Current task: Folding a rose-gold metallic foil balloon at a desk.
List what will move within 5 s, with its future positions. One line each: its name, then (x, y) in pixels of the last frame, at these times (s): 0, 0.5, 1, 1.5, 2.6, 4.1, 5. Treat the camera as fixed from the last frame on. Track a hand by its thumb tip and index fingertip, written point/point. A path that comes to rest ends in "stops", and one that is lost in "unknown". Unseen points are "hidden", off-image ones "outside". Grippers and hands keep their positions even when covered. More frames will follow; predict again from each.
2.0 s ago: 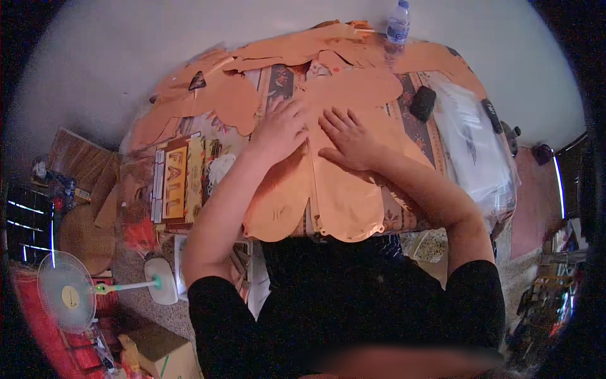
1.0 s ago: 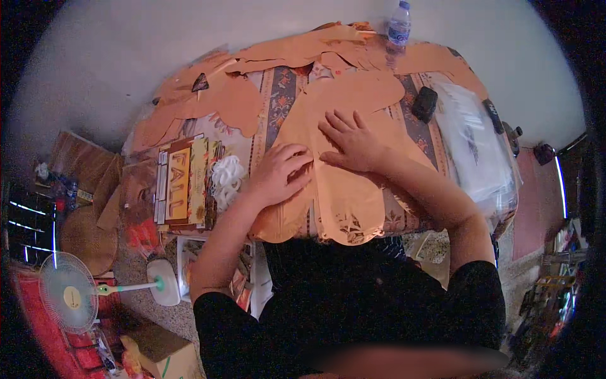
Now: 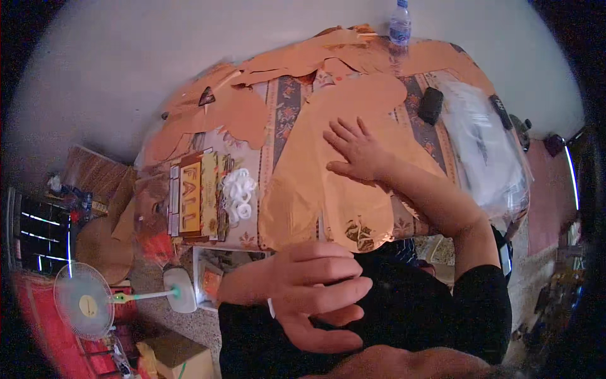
rose-gold foil balloon: (341, 166) (339, 166) (339, 168) (340, 165) (342, 169) (342, 164) (353, 164)
left hand: (358, 303)/(368, 331) (360, 300)/(375, 316) (353, 330)/(361, 326) (308, 132)/(308, 120) (311, 133)/(306, 117) (318, 130)/(317, 119) (318, 131)/(314, 118)

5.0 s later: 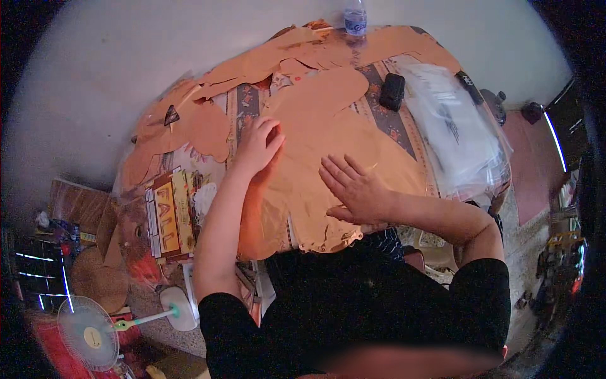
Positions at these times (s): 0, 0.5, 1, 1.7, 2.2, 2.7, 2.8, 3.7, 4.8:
rose-gold foil balloon: (320, 163) (328, 160) (332, 159) (329, 159) (312, 163) (307, 165) (305, 161) (307, 170) (306, 171)
left hand: (281, 135)/(276, 121) (322, 124)/(318, 113) (323, 126)/(320, 111) (321, 125)/(321, 108) (309, 125)/(315, 109) (309, 122)/(310, 107) unknown
right hand: (330, 212)/(325, 169) (330, 214)/(324, 170) (389, 162)/(393, 140) (378, 146)/(376, 131) (298, 194)/(288, 181) (305, 121)/(310, 90) (296, 120)/(300, 88) (309, 142)/(303, 110) (320, 167)/(323, 124)

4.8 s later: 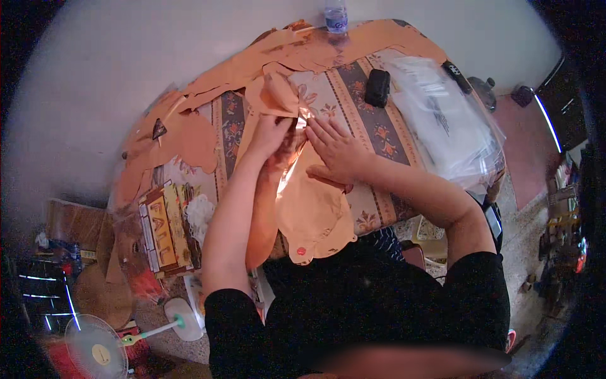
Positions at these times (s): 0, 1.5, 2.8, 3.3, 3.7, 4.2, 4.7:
left hand: (291, 117)/(289, 108) (290, 94)/(292, 87) (298, 121)/(293, 110) (299, 125)/(289, 94) (300, 124)/(289, 95) (299, 122)/(287, 95) (283, 168)/(279, 146)
right hand: (310, 170)/(310, 126) (311, 174)/(310, 130) (311, 177)/(307, 131) (315, 176)/(304, 134) (315, 185)/(306, 143) stops

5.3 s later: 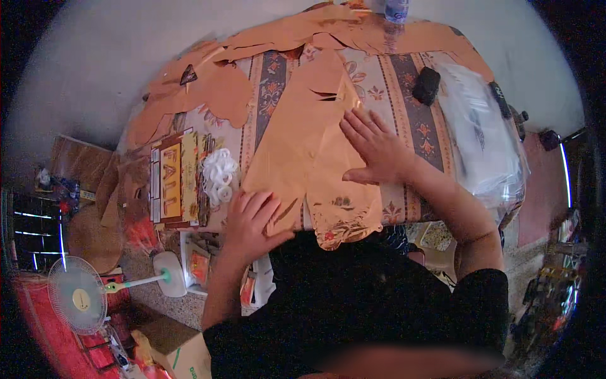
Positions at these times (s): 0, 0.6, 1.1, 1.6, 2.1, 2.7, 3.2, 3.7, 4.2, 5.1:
rose-gold foil balloon: (314, 153) (319, 152) (331, 147) (332, 147) (333, 149) (334, 149) (334, 157) (337, 170) (338, 169) (336, 155)
left hand: (283, 226)/(277, 199) (276, 207)/(282, 196) (342, 202)/(351, 193) (315, 157)/(312, 139) (324, 169)/(318, 137) (313, 160)/(311, 139) (313, 195)/(314, 171) (314, 226)/(319, 214) (314, 213)/(321, 204) (301, 176)/(308, 165)

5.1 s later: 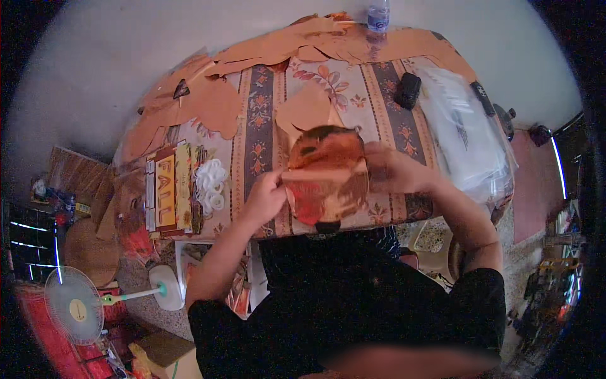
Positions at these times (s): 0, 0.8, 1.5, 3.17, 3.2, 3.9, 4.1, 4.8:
rose-gold foil balloon: (322, 161) (315, 138) (318, 139) (323, 135) stops
left hand: (290, 183)/(296, 173) (271, 173)/(272, 159) (287, 172)/(283, 149) (307, 171)/(295, 136) (307, 171)/(295, 136) (309, 168)/(296, 134) stops
right hand: (370, 182)/(352, 167) (346, 155)/(358, 161) (348, 152)/(358, 161) (353, 150)/(363, 156) (354, 149)/(363, 155) (356, 142)/(351, 119) (356, 141)/(349, 119) (348, 141)/(347, 122)

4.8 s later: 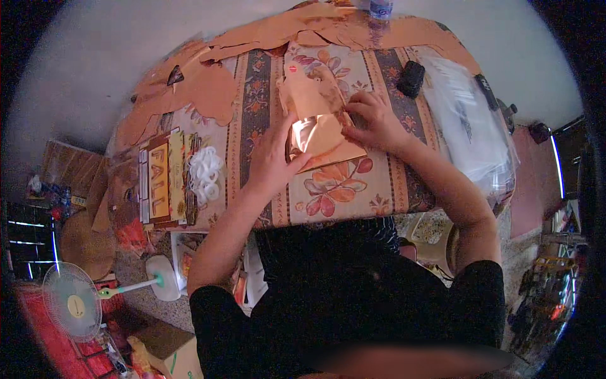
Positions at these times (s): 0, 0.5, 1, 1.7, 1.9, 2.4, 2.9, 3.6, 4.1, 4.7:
left hand: (308, 154)/(293, 116) (307, 156)/(308, 141) (308, 156)/(309, 142) (299, 156)/(297, 141) (299, 151)/(297, 137) (324, 157)/(321, 120) (323, 155)/(322, 118) (325, 155)/(323, 121) (325, 154)/(323, 117) (305, 142)/(311, 121)
right hand: (348, 129)/(348, 108) (349, 130)/(349, 106) (335, 155)/(330, 119) unknown

